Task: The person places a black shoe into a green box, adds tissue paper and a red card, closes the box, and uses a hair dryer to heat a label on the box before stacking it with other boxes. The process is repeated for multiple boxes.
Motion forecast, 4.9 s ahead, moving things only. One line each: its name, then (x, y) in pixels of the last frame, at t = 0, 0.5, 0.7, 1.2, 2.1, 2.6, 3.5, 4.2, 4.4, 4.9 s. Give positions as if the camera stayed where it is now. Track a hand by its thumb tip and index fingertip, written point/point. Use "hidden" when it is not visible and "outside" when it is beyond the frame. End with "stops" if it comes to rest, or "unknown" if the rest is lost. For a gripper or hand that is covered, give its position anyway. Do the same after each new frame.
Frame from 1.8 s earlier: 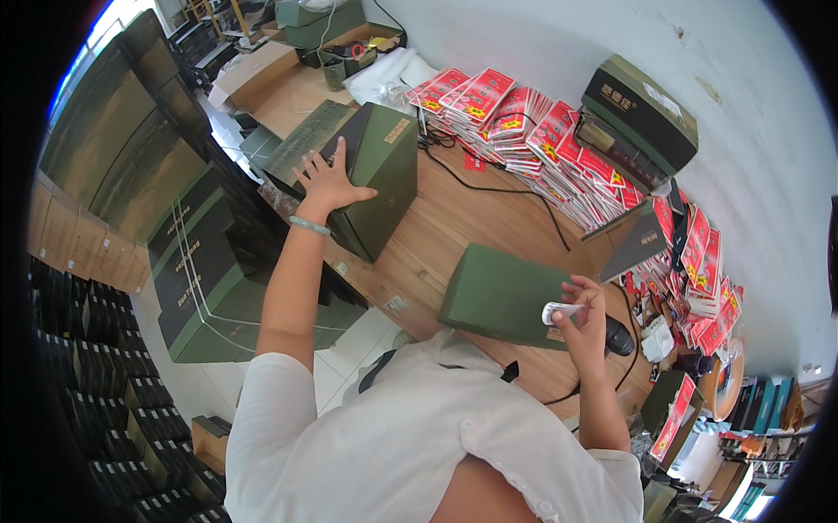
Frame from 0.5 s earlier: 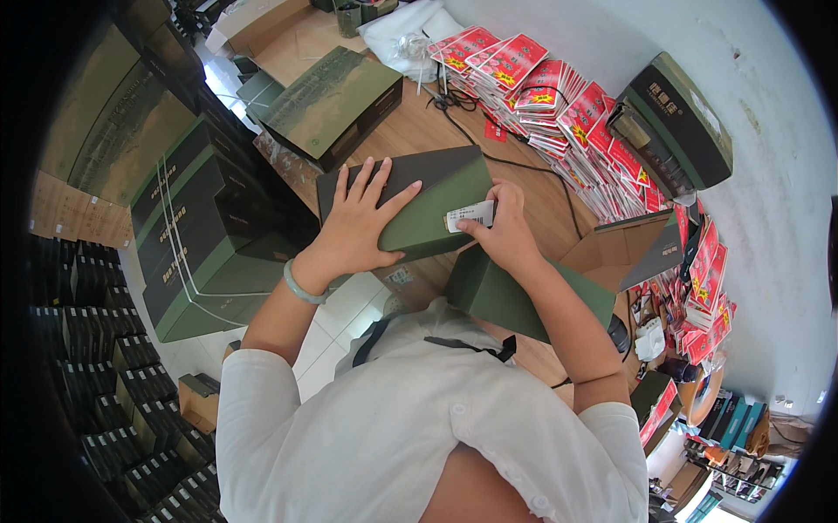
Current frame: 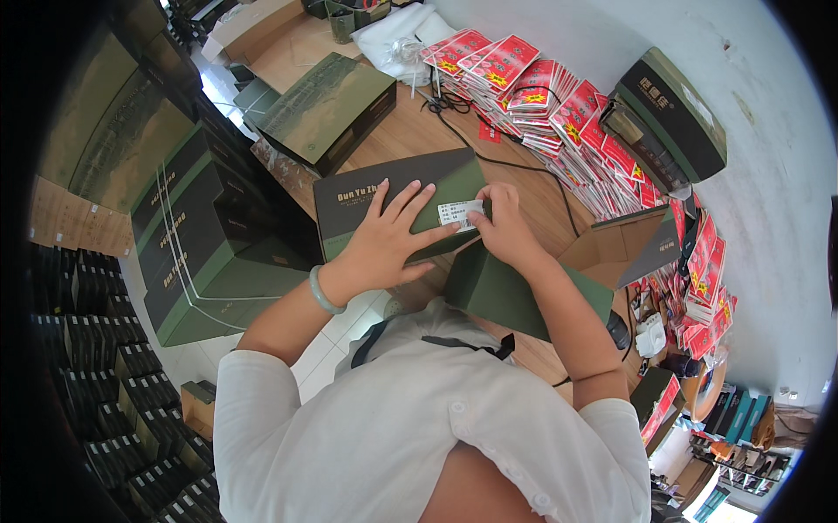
green shoe box: (399, 205) (402, 210) (401, 209) (399, 206) (401, 209) (401, 215) (398, 221) (339, 75) (315, 84) (307, 96)
white barcode sticker: (461, 214) (462, 216) (460, 218) (456, 214) (460, 213) (456, 211) (455, 218) (347, 155) (324, 155) hidden
left hand: (426, 262)/(456, 229) (418, 252)/(452, 237) (416, 253)/(446, 240) (422, 253)/(421, 232) (428, 251)/(437, 216) (431, 249)/(452, 219) (322, 249)/(363, 259) (260, 110)/(289, 94) (249, 120)/(272, 110) (256, 144)/(265, 133)
right hand: (464, 222)/(482, 199) (467, 227)/(480, 191) (474, 220)/(484, 168) (439, 207)/(487, 163) (472, 201)/(479, 168) (467, 196)/(474, 169) (462, 188)/(471, 153) (381, 150)/(390, 123) (343, 150)/(345, 135) (311, 172)/(311, 144)

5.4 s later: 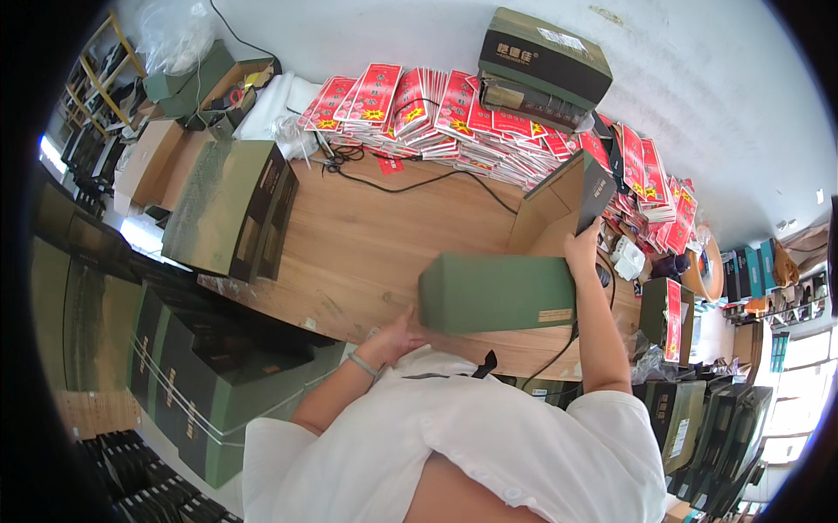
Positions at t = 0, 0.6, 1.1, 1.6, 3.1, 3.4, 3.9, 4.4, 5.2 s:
green shoe box with shipping label: (504, 290) (499, 363) (423, 445) (334, 521) hidden hidden hidden hidden hidden
left hand: (412, 314)/(426, 331) (388, 332)/(417, 337) (360, 395)/(388, 391) (326, 507)/(353, 491) (149, 445)/(134, 439) (112, 423)/(104, 421) unknown
right hand: (559, 227)/(594, 208) (534, 390)/(520, 343) (495, 445)/(453, 436) (384, 441)/(356, 424) (458, 411)/(456, 386) (346, 349)/(332, 324) (79, 265)/(82, 231) unknown

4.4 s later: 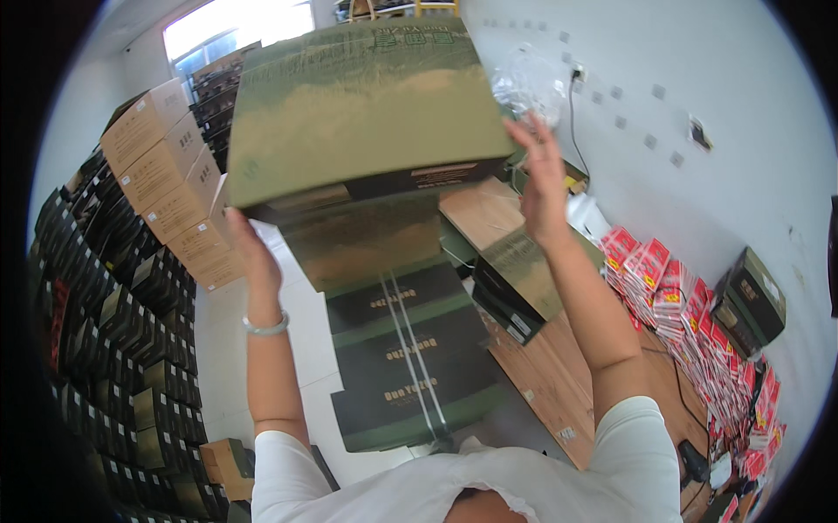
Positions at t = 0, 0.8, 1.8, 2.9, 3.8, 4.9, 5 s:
green shoe box: (367, 118) (654, 410) (627, 398) (619, 407) (601, 387) (595, 357) (595, 357)
left hand: (233, 215)/(243, 190) (614, 399)/(615, 376) (592, 438)/(572, 440) (547, 371)/(554, 380) (540, 362)/(537, 353) outside outside
right hand: (537, 151)/(531, 116) (657, 453)/(668, 441) (637, 424)/(665, 414) (649, 455)/(636, 455) (633, 380)/(639, 378) outside outside

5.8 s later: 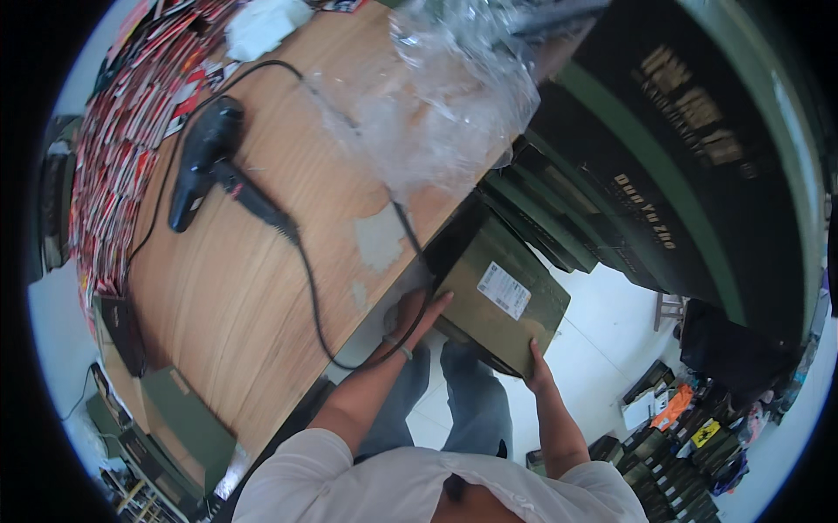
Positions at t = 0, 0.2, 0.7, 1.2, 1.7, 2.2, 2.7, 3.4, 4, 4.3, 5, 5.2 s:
green shoe box with shipping label: (500, 294) (517, 370) (242, 449) (207, 354) (179, 315) (172, 284) (180, 299) (185, 281) (137, 280) stops
black hair dryer: (212, 160) (212, 160) (212, 160) (212, 160) (248, 120) (256, 58) stops
white tissue paper: hidden hidden hidden hidden hidden hidden hidden hidden (150, 275) (133, 263) hidden hidden
left hand: (450, 296)/(438, 285) (459, 374)/(443, 354) (255, 471)/(262, 438) (241, 419)/(267, 410) (206, 386)/(245, 366) (151, 333)/(153, 337) (213, 363)/(241, 371) (164, 349)/(185, 339) (189, 370)/(186, 352) (190, 373)/(177, 366) (160, 423)/(161, 422) (219, 430)/(217, 419)
right hand: (535, 341)/(522, 339) (565, 404)/(549, 396) (450, 451)/(463, 371) (251, 231)/(268, 175) (333, 157)/(290, 128) (248, 275)/(259, 211) (199, 147)/(216, 103) (238, 169)/(262, 198) (183, 293)/(159, 264) (122, 218)/(125, 216) unknown

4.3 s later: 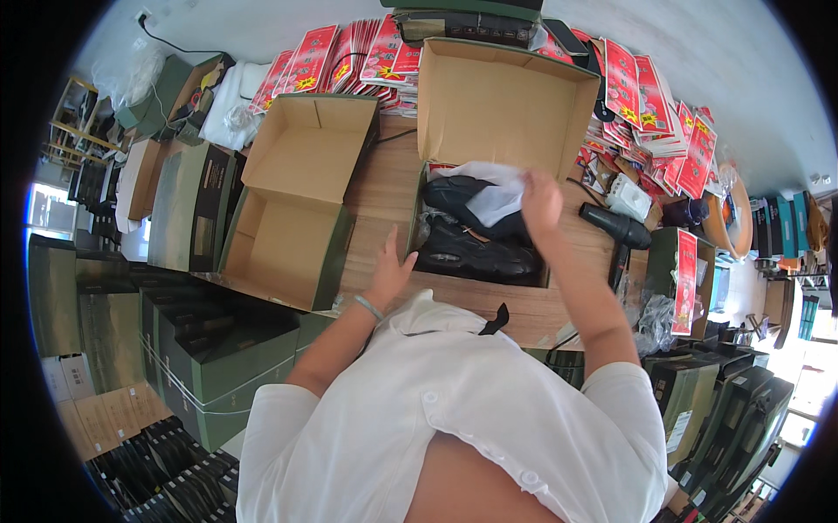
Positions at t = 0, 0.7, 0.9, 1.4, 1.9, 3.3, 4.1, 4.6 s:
green shoe box: (293, 220) (293, 220) (294, 213) (329, 223) stops
white tissue paper: (492, 191) (557, 74) (497, 71) (147, 172) (291, 166) (310, 200) (330, 207) (316, 221)
left hand: (411, 253)/(400, 232) (334, 235)/(321, 227) (329, 272)/(334, 264) (379, 246)/(386, 228) (299, 218)/(315, 146) (301, 265)/(308, 270) (303, 257)/(308, 258) (297, 271)/(297, 274)
right hand: (525, 178)/(525, 178) outside outside unknown

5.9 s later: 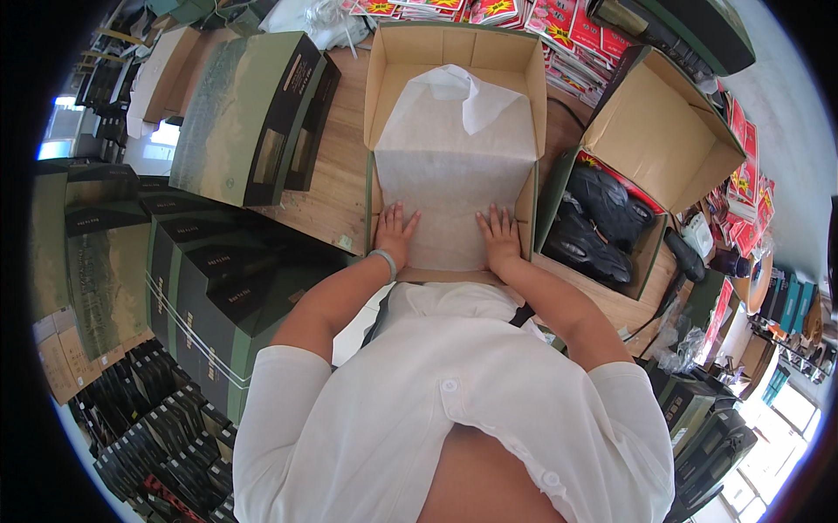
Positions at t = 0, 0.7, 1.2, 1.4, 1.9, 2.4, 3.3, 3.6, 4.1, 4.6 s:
white tissue paper: (452, 170) (458, 171) (470, 174) stops
black shoe: (587, 250) (587, 250) (578, 244) (577, 241) (621, 209) (447, 246) (456, 246) (456, 245) (457, 246) (459, 252)
black shoe: (609, 204) (609, 204) (609, 204) (609, 204) (609, 204) (609, 204) (609, 204) (600, 198) (633, 212) (545, 163)
left hand: (406, 262)/(416, 211) (418, 197)/(399, 166) (382, 235)/(371, 213) (392, 241)/(379, 219) (392, 240)/(376, 218) (353, 246)/(352, 232) (403, 257)/(413, 250) (398, 255)/(409, 251) (397, 255)/(409, 251) (433, 240)/(438, 230)
right hand: (483, 268)/(479, 213) (480, 202)/(487, 178) (590, 281)/(612, 243) (587, 273)/(606, 241) (606, 262)/(640, 241) (477, 269)/(476, 232) (580, 202)/(593, 183) (593, 231)/(623, 185) (631, 232)/(665, 210) (553, 211)/(603, 165)

